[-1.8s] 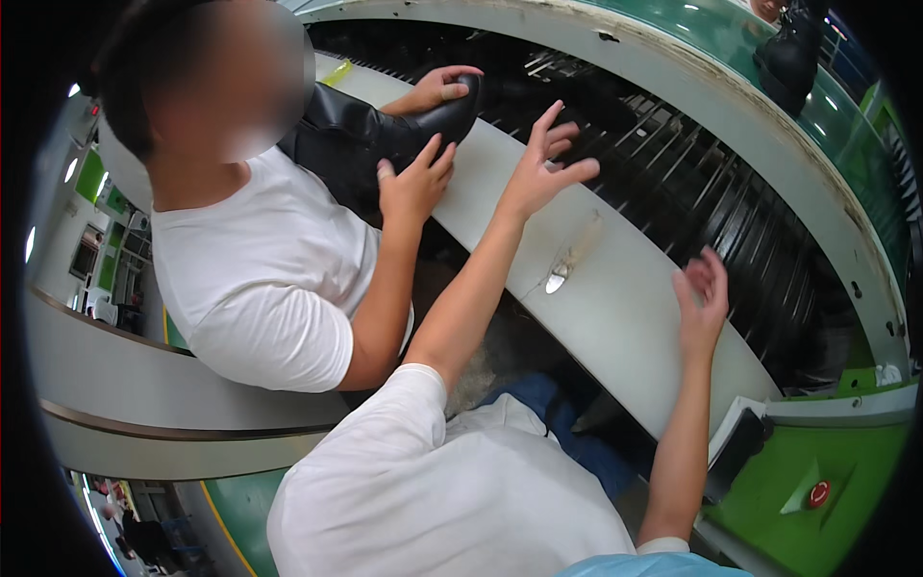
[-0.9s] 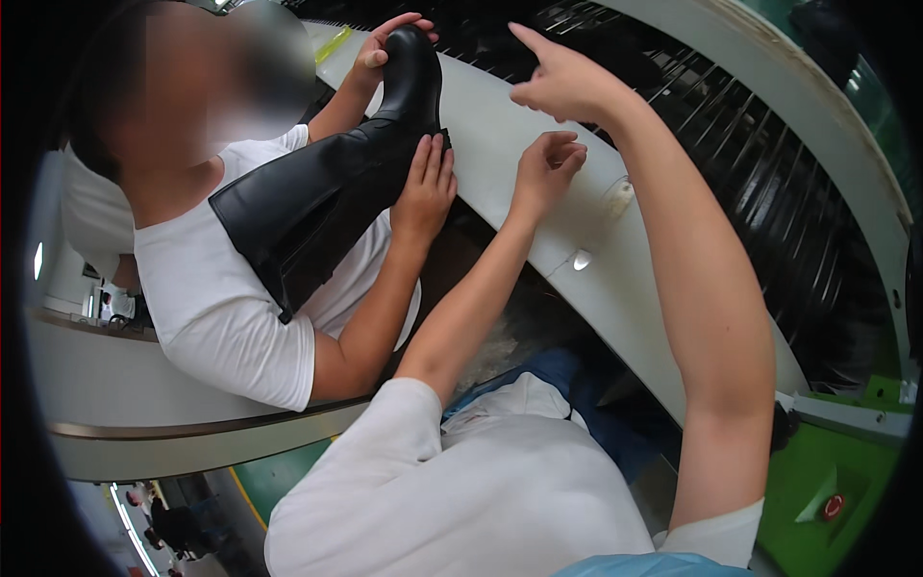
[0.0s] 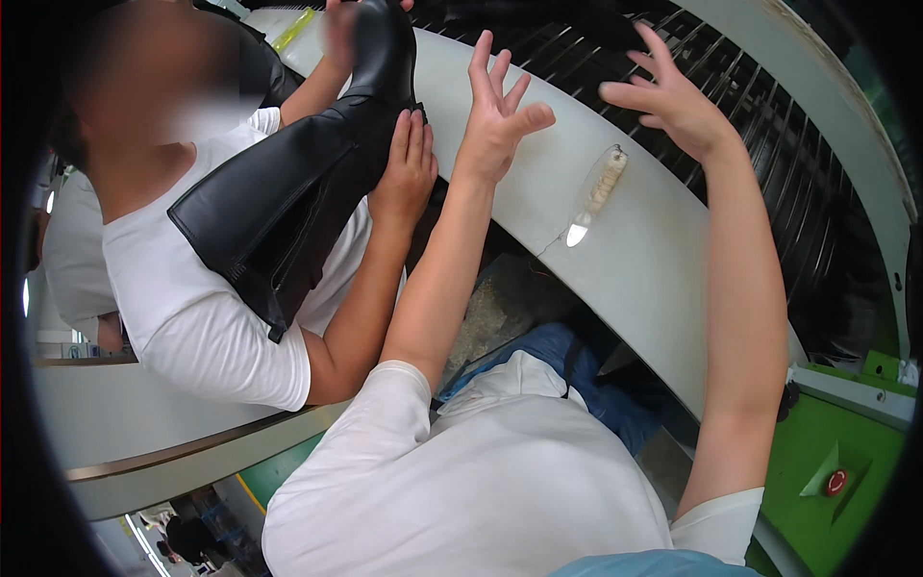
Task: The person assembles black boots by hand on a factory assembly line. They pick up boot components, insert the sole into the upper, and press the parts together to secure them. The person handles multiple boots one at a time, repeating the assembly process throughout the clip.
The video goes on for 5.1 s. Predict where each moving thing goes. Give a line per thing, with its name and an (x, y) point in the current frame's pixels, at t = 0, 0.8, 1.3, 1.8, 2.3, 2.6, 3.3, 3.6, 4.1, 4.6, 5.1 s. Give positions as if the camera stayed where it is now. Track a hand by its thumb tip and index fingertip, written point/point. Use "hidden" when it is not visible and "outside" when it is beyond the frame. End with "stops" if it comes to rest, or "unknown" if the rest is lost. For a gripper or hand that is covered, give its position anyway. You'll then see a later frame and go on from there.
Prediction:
black buckled boot upper: hidden hidden hidden hidden hidden hidden hidden (859, 294) (820, 293) (850, 314) (818, 407)
left hand: (548, 109)/(482, 40) (710, 171)/(684, 116) (730, 251)/(716, 256) (721, 268)/(716, 258) (733, 243)/(728, 255) (726, 250)/(727, 223) (720, 263)/(723, 224) (717, 261)/(721, 226) (701, 254)/(718, 218) (742, 379)/(798, 246) (745, 475)/(845, 378)
right hand: (604, 91)/(642, 31) (668, 257)/(709, 230) (794, 265)/(810, 246) unknown

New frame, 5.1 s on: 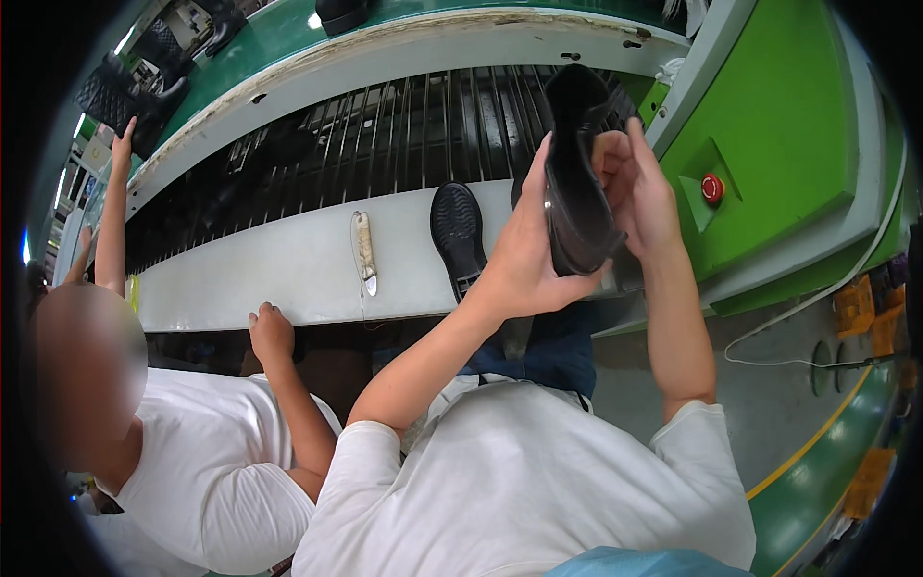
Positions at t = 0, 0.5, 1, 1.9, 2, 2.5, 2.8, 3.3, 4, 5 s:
black rubber sole: (461, 248) (461, 248) (461, 248) (461, 248) (461, 248) (461, 248) (461, 248) (461, 248) (461, 254) (458, 229)
black buckled boot upper: (581, 180) (564, 189) (580, 195) (602, 198) (593, 213) (624, 325) (578, 315) (581, 322) (612, 309) (560, 355)
left hand: (601, 274)/(562, 145) (566, 111)/(606, 87) (612, 120)/(628, 95) (547, 100)/(575, 133) (574, 121)/(595, 166) (665, 285)/(644, 258) (595, 203)/(572, 134) (590, 191)/(584, 154) (471, 178)/(451, 167) (490, 168)/(490, 144)
right hand: (628, 117)/(592, 150) (580, 129)/(580, 152) (635, 118)/(626, 98) (597, 207)/(594, 183) (610, 205)/(594, 186) (617, 204)/(570, 207) (589, 234)/(558, 213) (601, 245)/(538, 243) (617, 219)/(539, 236) (580, 276)/(508, 289)

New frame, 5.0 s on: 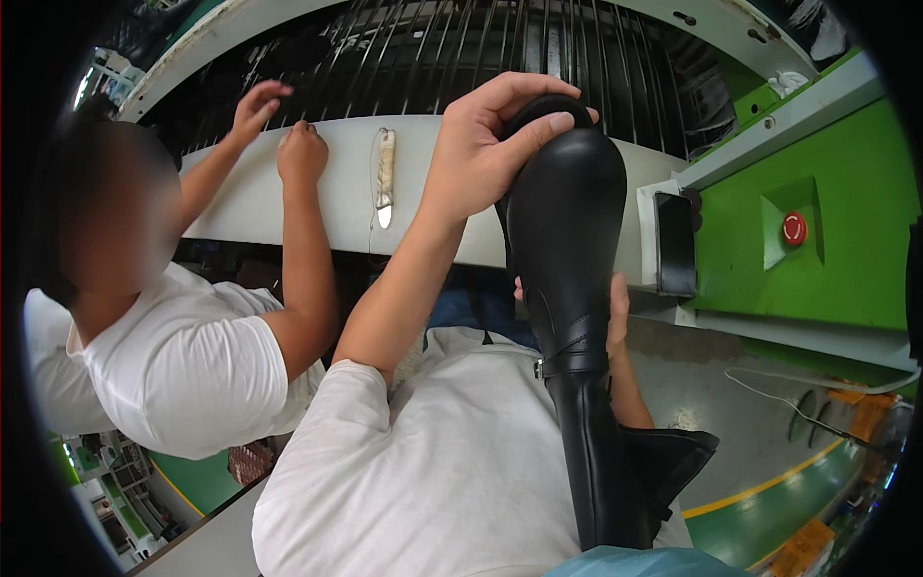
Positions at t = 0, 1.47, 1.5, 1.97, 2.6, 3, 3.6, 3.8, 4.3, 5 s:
black rubber sole: (513, 195) hidden hidden hidden (537, 293) (561, 178) (516, 182) (515, 180) (516, 181) hidden
black buckled boot upper: (580, 346) (650, 368) (649, 375) (650, 404) (643, 376) (599, 346) (570, 337) (570, 338) (570, 339) (582, 371)
left hand: (565, 119)/(572, 90) (554, 302)/(537, 250) (555, 306)/(541, 256) (520, 308)/(530, 297) (555, 226)/(545, 185) (604, 122)/(607, 90) (597, 200)/(594, 99) (598, 201)/(593, 103) (596, 199)/(597, 114) (617, 238)/(625, 143)
right hand: (628, 269)/(541, 254) (668, 273)/(581, 262) (670, 278)/(582, 265) (704, 321)/(613, 295) (693, 302)/(602, 273) (650, 266)/(555, 255) (623, 269)/(533, 252) (622, 274)/(536, 253) (621, 274)/(534, 251) (626, 290)/(548, 262)

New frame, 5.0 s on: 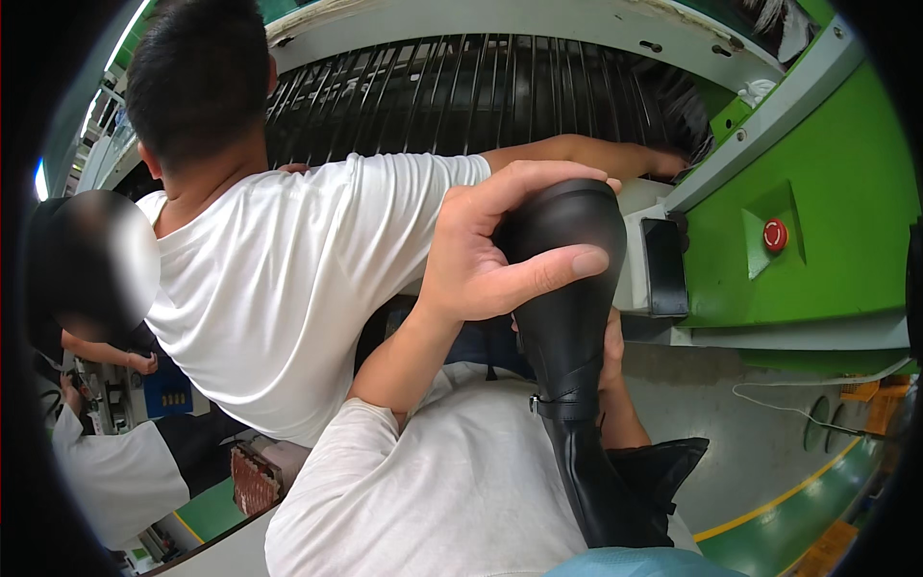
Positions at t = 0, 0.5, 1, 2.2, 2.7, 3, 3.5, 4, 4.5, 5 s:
black rubber sole: hidden hidden hidden (576, 275) (570, 266) (544, 269) (516, 291) (537, 355) (537, 328) (526, 324)
black buckled boot upper: (571, 389) (581, 401) (584, 408) (611, 391) (613, 378) (606, 368) (612, 321) (551, 254) (535, 230) (530, 232)
left hand: (588, 261)/(590, 173) (615, 300)/(619, 192) (606, 305)/(616, 211) (508, 364)/(517, 262) (507, 345)/(516, 266) (500, 340)/(501, 277) (463, 355)/(457, 287) (472, 374)/(462, 324) (499, 331)/(481, 288) (503, 328)/(494, 282)
right hand: (612, 312)/(539, 293) (619, 328)/(546, 297) (621, 341)/(549, 293) (653, 326)/(682, 282) (634, 313)/(635, 293) (624, 308)/(616, 281) (608, 292)/(592, 258) (612, 265)/(599, 280) (564, 303)/(567, 256) (524, 327)/(523, 306)

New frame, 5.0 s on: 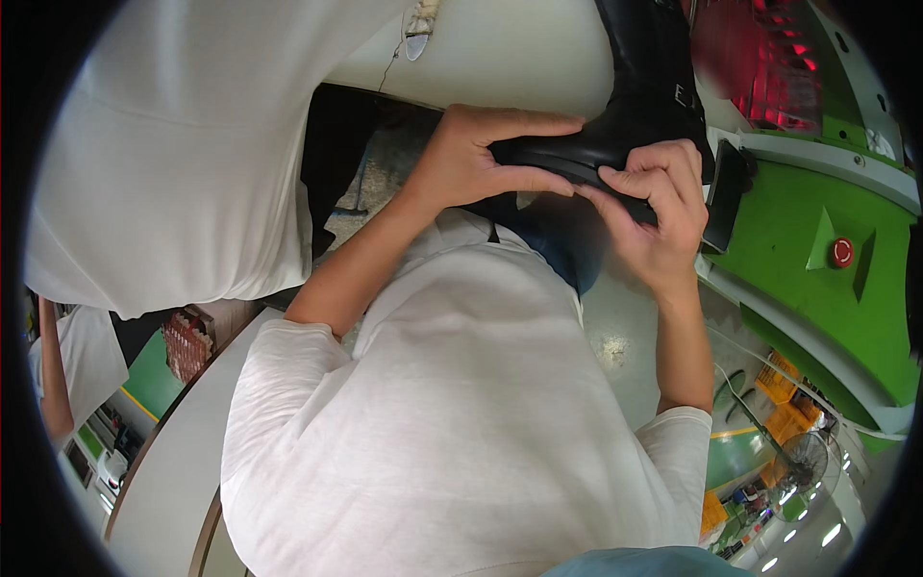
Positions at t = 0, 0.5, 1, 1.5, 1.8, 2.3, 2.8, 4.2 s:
black rubber sole: (598, 195) (603, 169) (628, 177) (626, 185) (626, 184) (796, 232) (768, 131) (797, 216)
black buckled boot upper: (649, 94) (657, 80) (667, 89) (658, 91) (653, 94) outside (661, 11) (705, 84)
left hand: (561, 188)/(577, 128) (555, 166)/(566, 127) (608, 186)/(612, 140) (599, 184)/(586, 144) (588, 178)/(586, 137) (720, 287)/(846, 254) (698, 75)/outside (717, 210)/(769, 115)
right hand: (587, 196)/(608, 174) (585, 186)/(622, 132) (627, 196)/(660, 175) (634, 178)/(678, 113) (684, 114)/(677, 102) (761, 205)/(826, 108) (835, 151)/(806, 91) (809, 206)/(799, 154)

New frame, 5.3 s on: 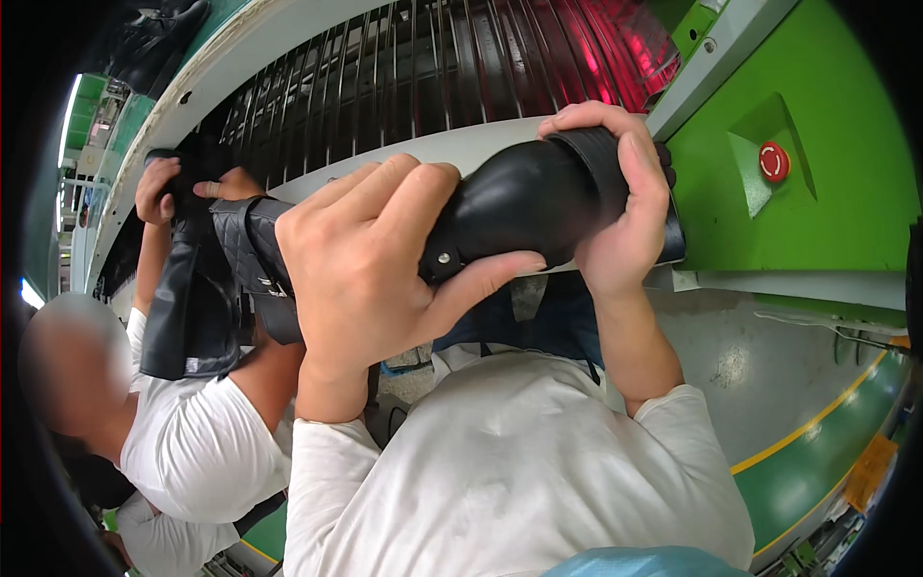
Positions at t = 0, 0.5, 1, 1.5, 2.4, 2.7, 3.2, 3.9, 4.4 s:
black rubber sole: (603, 180) (627, 223) (601, 175) (568, 135) (521, 232) (487, 291) (499, 282) (551, 258) (547, 276)
black buckled boot upper: (418, 238) (434, 270) (419, 227) (409, 175) (412, 150) (425, 206) (454, 226) (466, 218) (461, 207)
left hand: (515, 260)/(440, 189) (538, 313)/(475, 230) (520, 256)/(447, 185) (503, 186)/(438, 126) (412, 108)/(426, 116) (431, 300)/(403, 177) (492, 305)/(452, 217) (547, 263)/(541, 193) (556, 287)/(541, 204)
right hand: (631, 141)/(558, 124) (658, 208)/(586, 170) (629, 132)/(563, 116) (581, 70)/(535, 79) (495, 278)/(526, 162) (526, 273)/(536, 198) (526, 281)/(533, 262) (571, 264)/(569, 190) (550, 296)/(570, 155)

